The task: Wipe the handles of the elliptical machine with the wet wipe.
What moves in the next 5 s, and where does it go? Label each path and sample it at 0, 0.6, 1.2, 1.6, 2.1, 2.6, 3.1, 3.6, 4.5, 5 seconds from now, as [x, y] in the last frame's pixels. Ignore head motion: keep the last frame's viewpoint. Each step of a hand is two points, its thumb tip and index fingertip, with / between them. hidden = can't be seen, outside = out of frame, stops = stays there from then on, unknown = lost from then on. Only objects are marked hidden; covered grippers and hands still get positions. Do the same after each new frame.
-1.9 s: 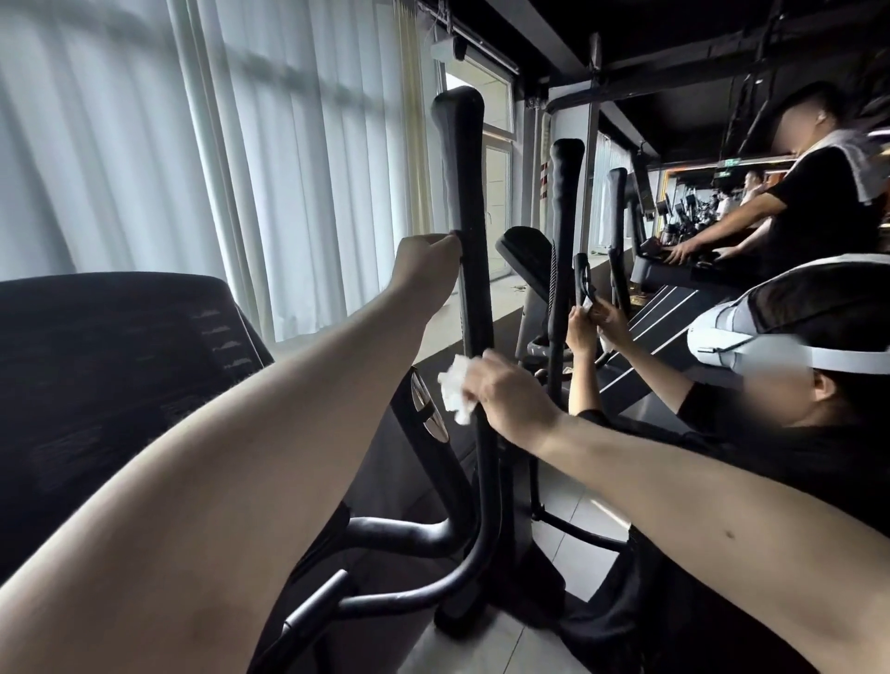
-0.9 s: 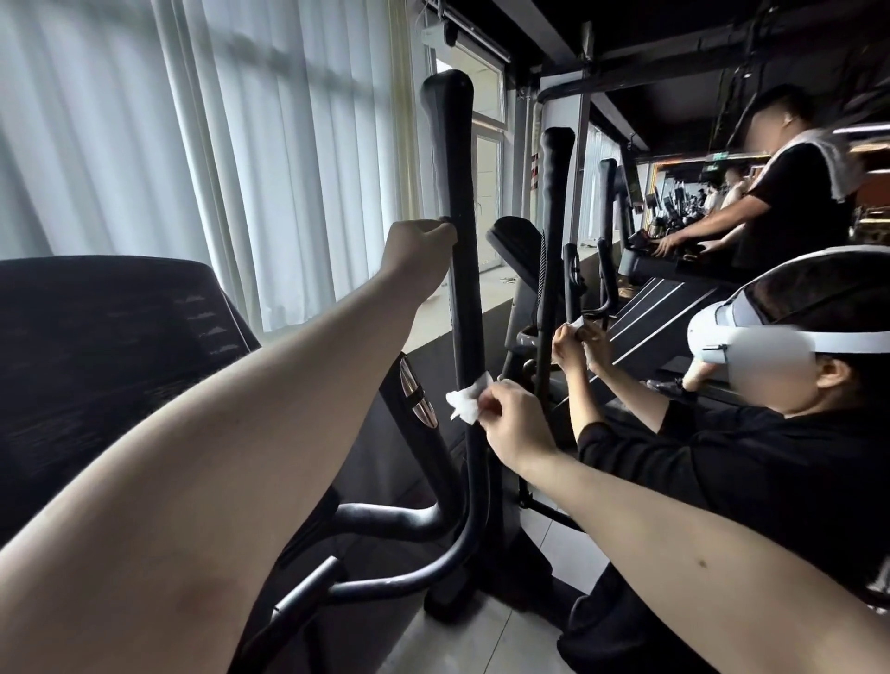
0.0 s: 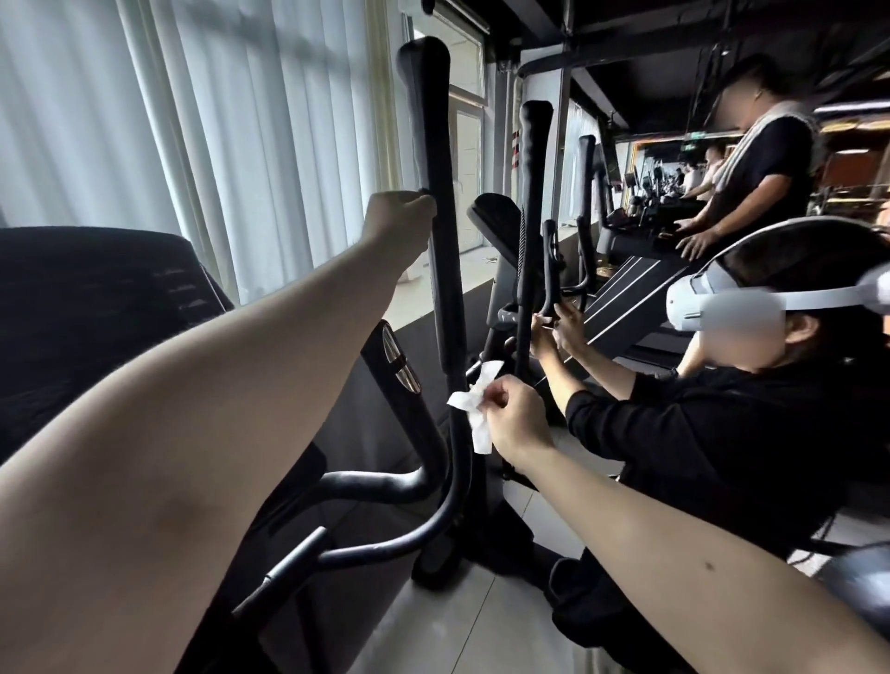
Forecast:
white wet wipe: [477, 404] [525, 430] [515, 465] [486, 438] [460, 405] [452, 398] [460, 457] [434, 535] [413, 527] [335, 562]
left hand: [425, 214]/[433, 209] [497, 347]/[500, 324] [524, 492]/[525, 491] [481, 487]/[477, 481] [459, 512]/[448, 478] [440, 525]/[437, 495] [407, 577]/[409, 548] [387, 588]/[388, 559] [362, 603]/[362, 577] [324, 608]/[329, 578]
right hand: [488, 404]/[483, 399] [532, 421]/[531, 427] [522, 465]/[517, 454] [498, 440]/[493, 428] [454, 400]/[462, 382] [438, 389]/[454, 385] [447, 455]/[456, 454] [423, 526]/[432, 531] [404, 553]/[407, 515] [339, 585]/[349, 555]

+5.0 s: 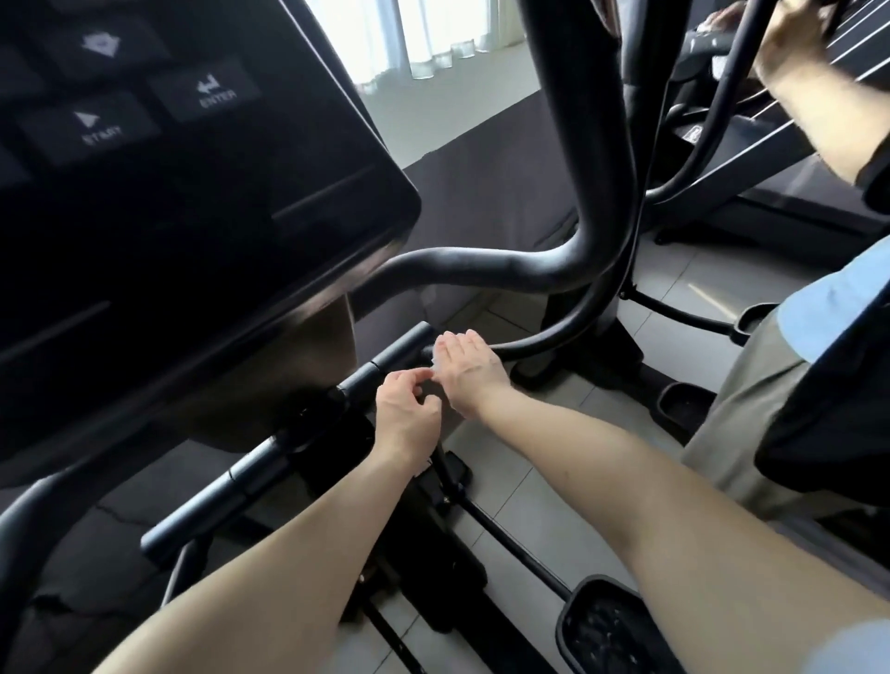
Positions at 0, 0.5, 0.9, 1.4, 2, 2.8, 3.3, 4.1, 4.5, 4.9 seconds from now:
white wet wipe: [439, 357] [485, 344] [442, 336] [549, 350] outside outside outside outside outside outside
left hand: [429, 398]/[433, 372] [427, 407]/[430, 381] [402, 409]/[405, 382] [452, 446]/[457, 414] outside outside outside outside outside outside
right hand: [444, 378]/[454, 352] [507, 379]/[502, 373] [471, 395]/[462, 385] [580, 363]/[570, 364] outside outside outside outside outside outside

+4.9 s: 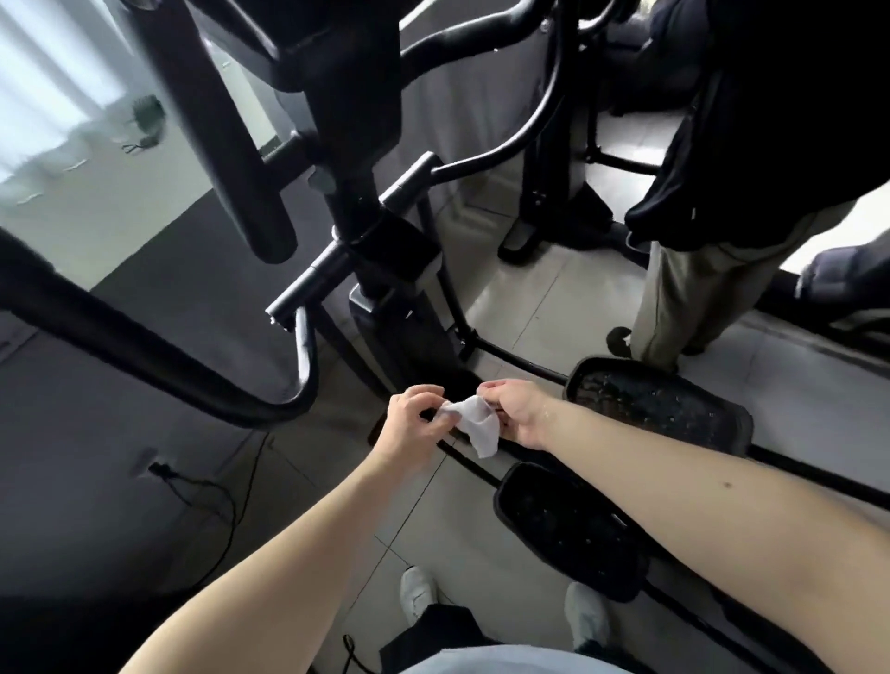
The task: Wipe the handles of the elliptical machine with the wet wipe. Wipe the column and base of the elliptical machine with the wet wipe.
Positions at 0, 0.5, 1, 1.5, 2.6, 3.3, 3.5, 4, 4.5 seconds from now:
white wet wipe: [476, 422] [434, 418] [452, 410] [445, 386] [404, 298] [377, 274] [383, 292] [397, 296] [371, 315]
left hand: [458, 413]/[457, 413] [421, 406]/[414, 411] [448, 398]/[449, 403] [440, 380]/[442, 379] [382, 334]/[364, 312] [374, 334]/[368, 308] [375, 335]/[365, 309] [387, 349]/[371, 327] [388, 358]/[373, 337]
right hand: [481, 397]/[476, 394] [446, 420]/[458, 412] [460, 404]/[457, 400] [450, 379]/[447, 377] [408, 286]/[406, 290] [375, 268]/[382, 273] [385, 285]/[386, 289] [393, 298]/[394, 298] [372, 321]/[366, 312]

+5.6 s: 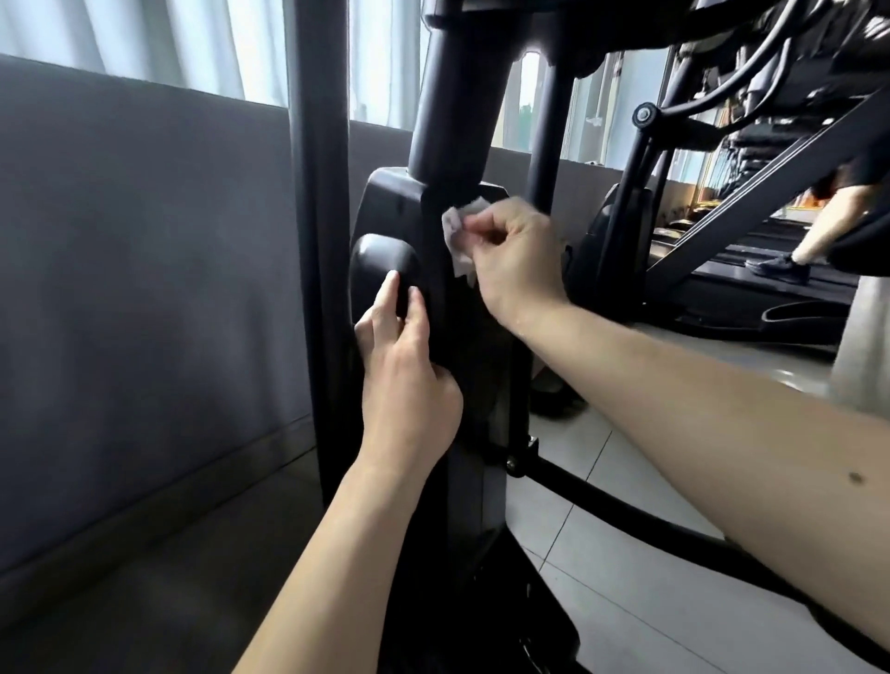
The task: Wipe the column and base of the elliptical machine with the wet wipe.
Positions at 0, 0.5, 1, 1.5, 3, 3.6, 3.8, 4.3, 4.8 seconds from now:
white wet wipe: [462, 236] [474, 213] [484, 244] [496, 321] [487, 360] [456, 407] [461, 418] [445, 437] [461, 423]
left hand: [412, 369]/[406, 287] [435, 372]/[413, 287] [440, 379]/[414, 293] [439, 380]/[414, 293] [404, 374]/[407, 290] [394, 406]/[413, 335] [392, 417]/[414, 350] [399, 421]/[420, 359] [433, 443]/[450, 371]
right hand: [459, 241]/[460, 243] [474, 201]/[468, 211] [483, 227]/[475, 236] [494, 298]/[491, 317] [494, 364]/[489, 362] [460, 399]/[453, 401] [469, 413]/[458, 413] [445, 428]/[448, 443] [470, 420]/[463, 427]

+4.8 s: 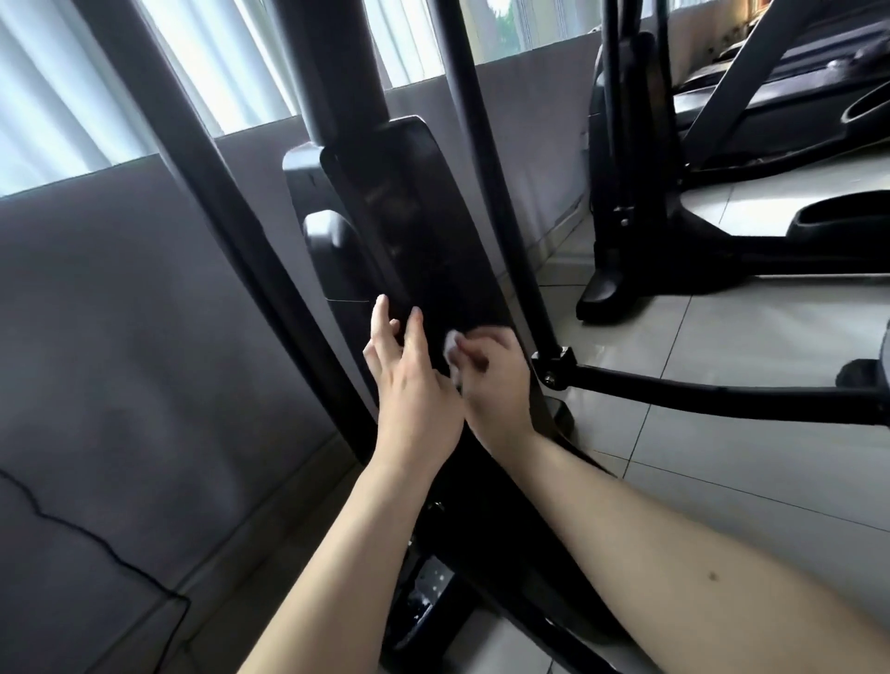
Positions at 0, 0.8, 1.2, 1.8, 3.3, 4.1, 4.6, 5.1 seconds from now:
white wet wipe: [453, 354] [519, 327] [538, 381] [522, 391] [442, 393] [485, 379] [508, 358] [534, 380]
left hand: [419, 379]/[415, 311] [436, 389]/[425, 315] [426, 395]/[423, 318] [401, 393]/[410, 321] [392, 405]/[422, 364] [438, 430]/[457, 398] [489, 452]/[507, 422] [505, 466]/[518, 437]
right hand: [460, 350]/[457, 358] [491, 335]/[490, 338] [502, 388]/[525, 367] [483, 415]/[502, 386] [451, 393]/[451, 396] [499, 395]/[492, 398] [522, 378]/[515, 382] [541, 398]/[527, 396]

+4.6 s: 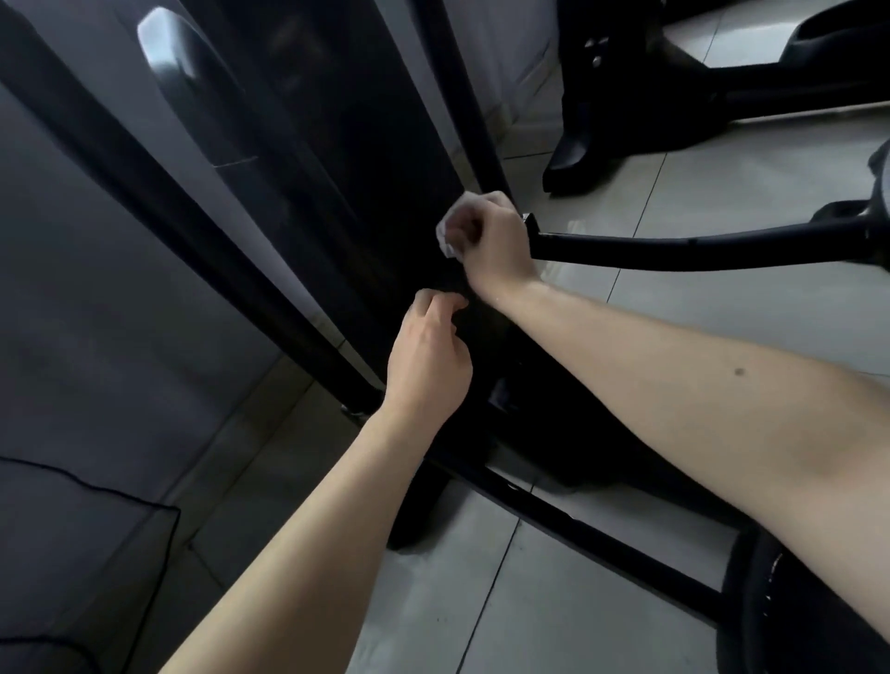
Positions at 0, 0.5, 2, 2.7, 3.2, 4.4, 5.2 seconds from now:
white wet wipe: [455, 225] [488, 251] [475, 380] [443, 364] [514, 420] [553, 428] [596, 416]
left hand: [440, 334]/[458, 299] [461, 347]/[473, 316] [414, 360]/[441, 351] [399, 370]/[423, 369] [447, 364]/[472, 362] [494, 385]/[512, 381] [506, 381]/[514, 368]
right hand: [473, 249]/[464, 253] [497, 271]/[482, 269] [483, 374]/[481, 384] [443, 364]/[452, 362] [522, 420]/[523, 422] [538, 413]/[557, 417] [593, 410]/[597, 410]

